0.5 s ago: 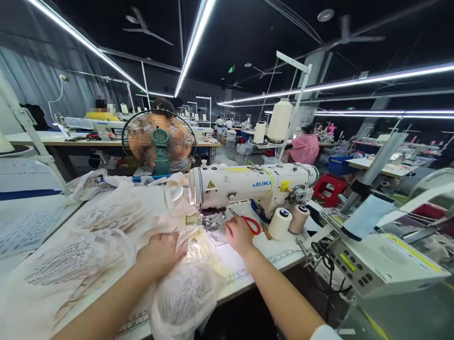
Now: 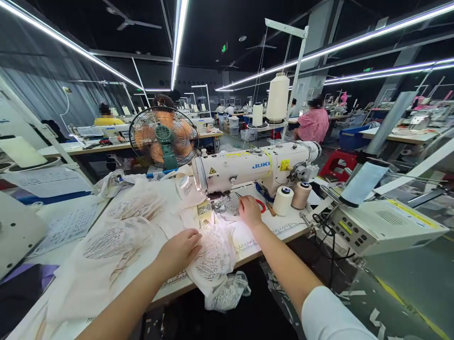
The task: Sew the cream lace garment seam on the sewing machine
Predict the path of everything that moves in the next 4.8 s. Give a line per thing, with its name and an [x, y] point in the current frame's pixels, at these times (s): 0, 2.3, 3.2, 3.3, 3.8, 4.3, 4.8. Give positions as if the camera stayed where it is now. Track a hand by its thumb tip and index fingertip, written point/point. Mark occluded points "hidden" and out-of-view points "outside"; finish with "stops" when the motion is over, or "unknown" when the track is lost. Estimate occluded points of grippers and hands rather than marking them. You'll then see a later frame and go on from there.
cream lace bra: [211, 253] [207, 254] [205, 262] [210, 263] [217, 250] [217, 241] [222, 242]
small black thread snips: hidden hidden [183, 231] [189, 233] [209, 228] [188, 224] [195, 227]
left hand: [198, 245]/[200, 244] [171, 243]/[178, 240] [176, 246]/[182, 237] [176, 250]/[182, 237] [180, 241]/[189, 233] [179, 252]/[190, 236] [185, 255]/[193, 234]
right hand: [241, 202]/[236, 201] [243, 206]/[245, 204] [182, 231]/[186, 233] [187, 230]/[192, 233] [204, 226]/[211, 229] [181, 219]/[191, 224] [190, 222]/[197, 227]

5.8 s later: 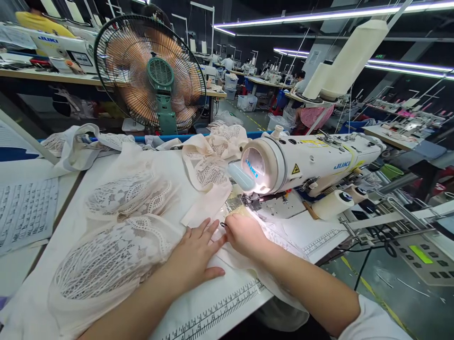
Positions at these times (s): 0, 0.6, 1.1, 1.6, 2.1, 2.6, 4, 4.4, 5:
cream lace bra: [268, 264] [266, 265] [266, 269] [265, 265] [268, 273] [272, 275] [256, 275] [255, 279] [254, 282]
small black thread snips: [224, 225] [222, 228] [225, 226] [220, 227] [228, 230] [234, 230] [229, 229] [212, 224] [203, 223]
left hand: [218, 272]/[226, 237] [218, 272]/[225, 237] [218, 272]/[226, 237] [215, 268]/[225, 237] [217, 271]/[226, 237] [216, 269]/[224, 236] [199, 244]/[195, 229] [201, 260]/[203, 229] [196, 268]/[205, 235]
right hand: [230, 230]/[228, 231] [227, 234]/[224, 234] [231, 233]/[229, 233] [225, 233]/[223, 232] [235, 234]/[233, 237] [241, 233]/[240, 236] [231, 231]/[227, 234] [213, 227]/[213, 229] [207, 226]/[207, 228]

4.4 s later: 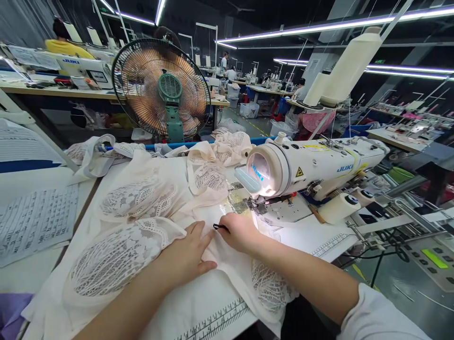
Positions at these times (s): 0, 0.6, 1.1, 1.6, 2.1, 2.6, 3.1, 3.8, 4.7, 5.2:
small black thread snips: [220, 227] [211, 226] [212, 226] [230, 231] [218, 229] [234, 228] [223, 231] [231, 232] [237, 232] [222, 235]
left hand: [210, 262]/[211, 232] [206, 269]/[214, 238] [208, 269]/[216, 235] [210, 269]/[216, 235] [209, 270]/[217, 234] [221, 261]/[215, 237] [223, 275]/[222, 240] [226, 278]/[223, 240] [223, 285]/[224, 240] [219, 283]/[223, 241]
right hand: [221, 229]/[221, 232] [215, 229]/[215, 231] [219, 229]/[218, 232] [235, 231]/[233, 236] [224, 231]/[223, 234] [238, 230]/[237, 236] [227, 232]/[227, 237] [234, 233]/[234, 237] [241, 234]/[239, 237] [228, 237]/[228, 241]

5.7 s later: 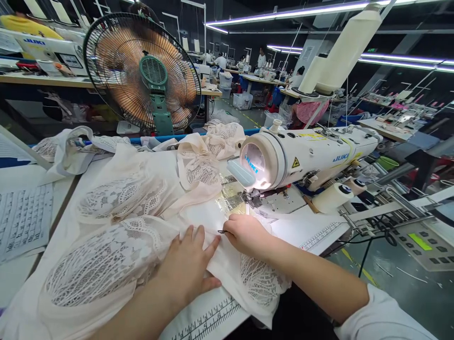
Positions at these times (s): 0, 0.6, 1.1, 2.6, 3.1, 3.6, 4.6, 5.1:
cream lace bra: [254, 277] [252, 274] [250, 277] [252, 272] [252, 270] stops
small black thread snips: [223, 231] [231, 229] [216, 234] [232, 233] [235, 231] [236, 231] hidden hidden
left hand: [214, 281]/[217, 237] [213, 263]/[214, 237] [215, 269]/[212, 238] [225, 277]/[228, 242] [220, 279]/[223, 245] [220, 282]/[222, 246] [216, 281]/[222, 246] [216, 281]/[221, 247]
right hand: [229, 231]/[229, 236] [237, 230]/[235, 235] [225, 233]/[225, 238] [240, 233]/[239, 237] [244, 229]/[241, 233] [245, 229]/[243, 234] [243, 223]/[242, 229] [241, 223]/[243, 229]

